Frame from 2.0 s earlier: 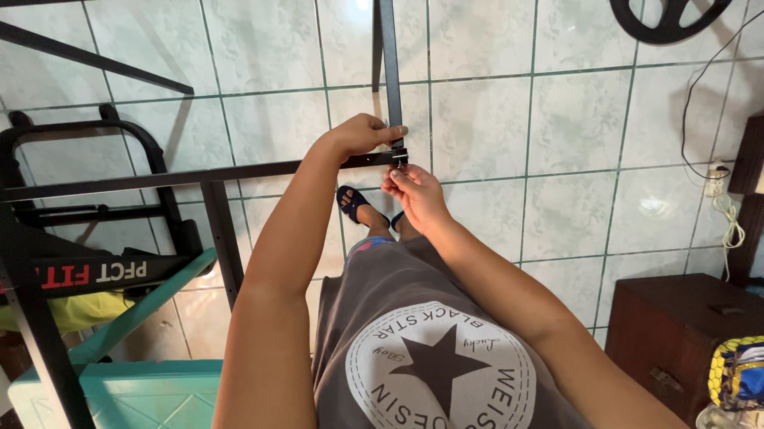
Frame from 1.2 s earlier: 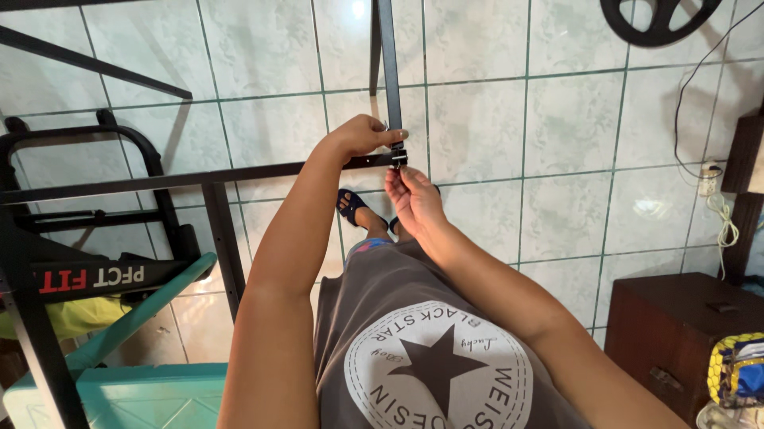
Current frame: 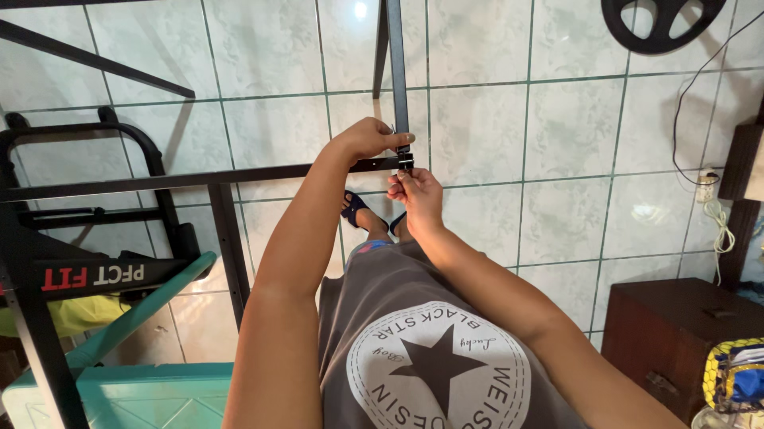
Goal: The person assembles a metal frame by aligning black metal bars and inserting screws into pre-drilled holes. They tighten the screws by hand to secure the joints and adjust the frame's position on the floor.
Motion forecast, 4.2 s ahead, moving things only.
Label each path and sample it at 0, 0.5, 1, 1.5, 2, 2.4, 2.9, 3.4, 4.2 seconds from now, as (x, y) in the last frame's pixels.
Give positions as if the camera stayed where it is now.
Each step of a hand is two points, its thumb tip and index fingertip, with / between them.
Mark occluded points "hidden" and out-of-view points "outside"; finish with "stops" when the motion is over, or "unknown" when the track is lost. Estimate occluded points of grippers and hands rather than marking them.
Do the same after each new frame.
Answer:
black metal frame: (218, 179) (219, 180) (209, 178) (201, 192) (312, 167) (315, 162) (319, 160) (327, 157) (339, 158)
small silver hex key: (406, 175) (406, 180) (388, 128) (399, 170) (407, 202) (404, 169) (400, 170) (405, 162) (411, 165)
left hand: (411, 141)/(389, 154) (411, 148)/(384, 155) (358, 106)/(394, 143) (371, 150)/(378, 137) (409, 195)/(412, 190) (412, 156)/(398, 173) (414, 156)/(406, 176) (414, 148)/(399, 158) (416, 148)/(408, 160)
right hand: (403, 173)/(401, 174) (410, 179)/(402, 180) (410, 140)/(395, 117) (369, 127)/(353, 140) (365, 165)/(385, 143) (375, 167)/(385, 145) (382, 164)/(396, 134) (410, 102)/(393, 126) (420, 108)/(393, 128)

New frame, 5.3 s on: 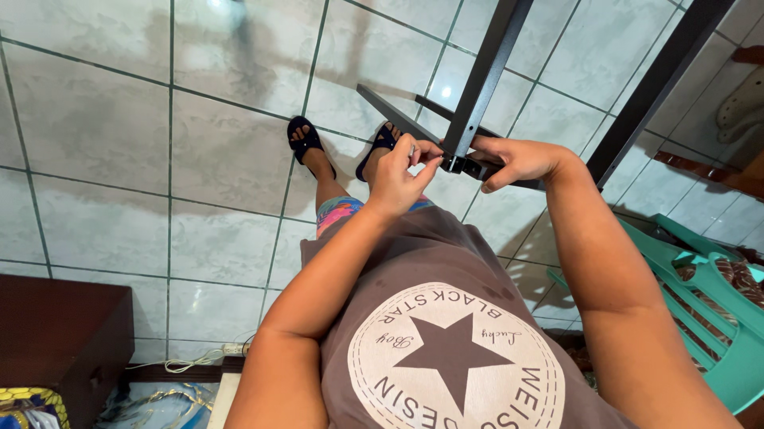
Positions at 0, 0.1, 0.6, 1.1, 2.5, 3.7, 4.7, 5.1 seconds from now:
small silver hex key: (414, 149) (414, 150) (413, 147) (406, 151) hidden (404, 166) (394, 154) (400, 159)
left hand: (437, 160)/(415, 160) (438, 161)/(415, 160) (438, 159)/(416, 157) (436, 160)/(410, 161) (446, 170)/(436, 172) (434, 167)/(412, 176) (390, 156)/(401, 175) (396, 161)/(407, 179)
right hand: (485, 191)/(449, 152) (485, 190)/(450, 152) (480, 193)/(448, 157) (476, 190)/(447, 156) (474, 192)/(448, 160) (463, 190)/(435, 145) (460, 190)/(430, 140) (452, 194)/(436, 142)

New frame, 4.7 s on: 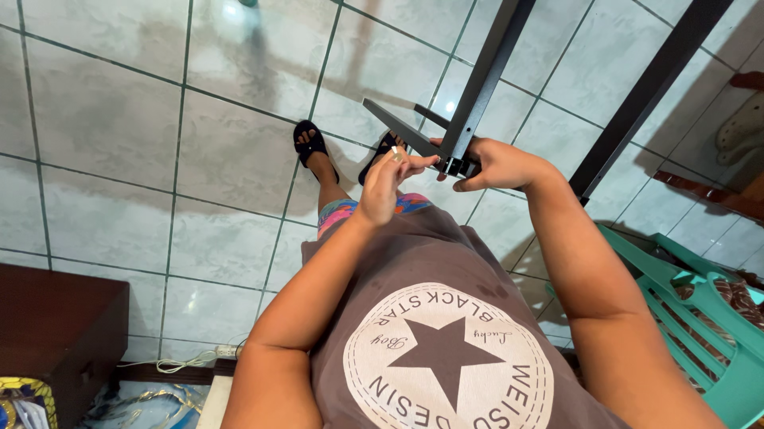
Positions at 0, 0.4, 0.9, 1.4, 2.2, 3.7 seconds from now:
small silver hex key: (396, 153) (402, 157) (400, 154) (411, 153) (425, 161) (424, 163)
left hand: (392, 154)/(403, 173) (398, 159)/(408, 177) (397, 158)/(405, 177) (412, 159)/(407, 157) (418, 163)/(427, 164) (421, 162)/(428, 169)
right hand: (460, 190)/(432, 142) (452, 194)/(438, 144) (441, 148)/(437, 157) (436, 149)/(439, 163) (435, 147)/(442, 168) (435, 148)/(443, 168)

